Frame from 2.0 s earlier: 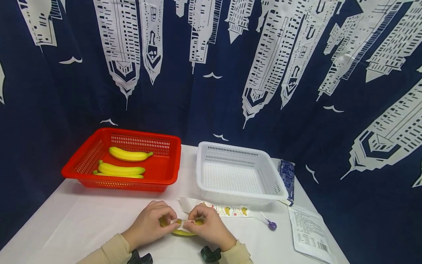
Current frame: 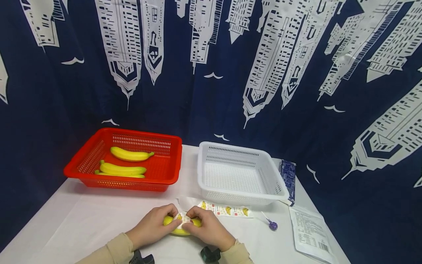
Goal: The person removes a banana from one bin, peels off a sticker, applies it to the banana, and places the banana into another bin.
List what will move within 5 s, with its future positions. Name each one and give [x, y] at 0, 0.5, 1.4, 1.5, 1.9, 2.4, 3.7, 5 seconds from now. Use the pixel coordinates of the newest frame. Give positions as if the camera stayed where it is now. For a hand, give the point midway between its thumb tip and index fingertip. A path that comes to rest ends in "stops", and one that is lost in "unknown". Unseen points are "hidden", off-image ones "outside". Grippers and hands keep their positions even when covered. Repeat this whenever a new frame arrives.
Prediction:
right hand: [189, 222] [191, 220] [192, 219] [191, 222] [188, 227] [190, 229] [195, 227] [198, 228]

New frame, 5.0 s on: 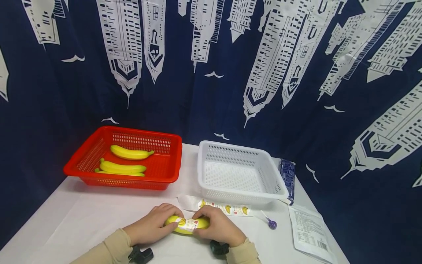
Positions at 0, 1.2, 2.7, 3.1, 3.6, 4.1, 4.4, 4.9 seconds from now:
yellow banana: [187, 227] [197, 232] [226, 163] [219, 168] stops
white banana-print sticker: [188, 224] [201, 231] [226, 161] [219, 165] stops
left hand: [186, 222] [201, 185] [206, 183] stops
right hand: [198, 227] [212, 233] [235, 165] [229, 168] [228, 170] [229, 168] [229, 167] [226, 156]

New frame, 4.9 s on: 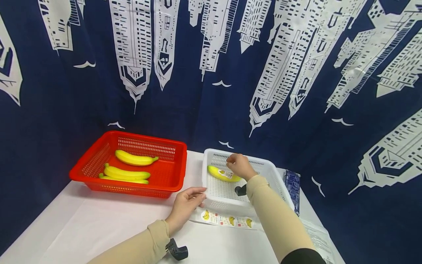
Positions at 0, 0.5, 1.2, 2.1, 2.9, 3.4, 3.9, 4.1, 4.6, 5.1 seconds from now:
left hand: [210, 193] [210, 196] [177, 188] [142, 179] [143, 154] [137, 141] [137, 153] [134, 155] [134, 161] [136, 167]
right hand: [232, 164] [227, 178] [212, 209] [185, 188] stops

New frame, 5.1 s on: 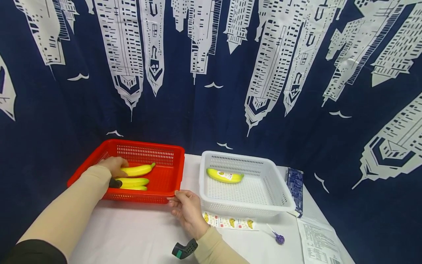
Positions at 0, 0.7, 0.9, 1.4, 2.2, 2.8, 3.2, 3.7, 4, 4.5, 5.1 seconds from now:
yellow banana: [134, 171] [133, 169] [131, 165] [132, 163] [176, 205] [184, 247] [183, 251] stops
strip of banana stickers: [223, 221] [223, 221] [223, 221] [223, 221] [223, 221] [223, 221] [223, 221] [223, 221] [223, 221] [223, 221] [197, 238]
left hand: [133, 173] [132, 171] [132, 167] [132, 164] [171, 206] [182, 246] [181, 250] [181, 248] [181, 247] [182, 233] [196, 222]
right hand: [178, 193] [179, 193] [179, 193] [178, 192] [212, 203] [213, 235] [211, 240] [210, 238] [211, 229] [218, 219] [214, 220]

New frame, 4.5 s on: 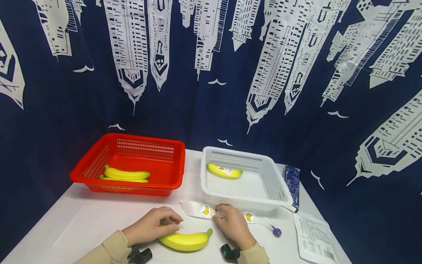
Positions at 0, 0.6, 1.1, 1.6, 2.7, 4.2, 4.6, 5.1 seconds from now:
strip of banana stickers: [219, 213] [215, 218] [201, 209] [199, 215] [201, 208] [195, 216] [194, 215] [192, 216]
left hand: [185, 225] [199, 214] [194, 206] [192, 206] [191, 203] [196, 214] [195, 213] [193, 210]
right hand: [219, 212] [216, 213] [207, 206] [207, 212] [213, 208] [199, 214] stops

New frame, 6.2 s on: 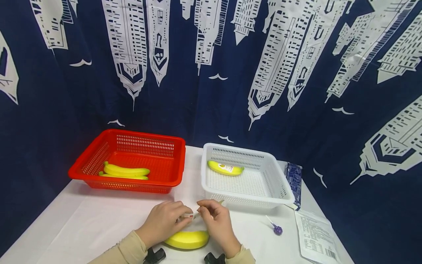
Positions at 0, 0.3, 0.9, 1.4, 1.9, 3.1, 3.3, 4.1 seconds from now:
right hand: [203, 206] [200, 218] [197, 224] [198, 214] [196, 216] [195, 217] [195, 217] [198, 214]

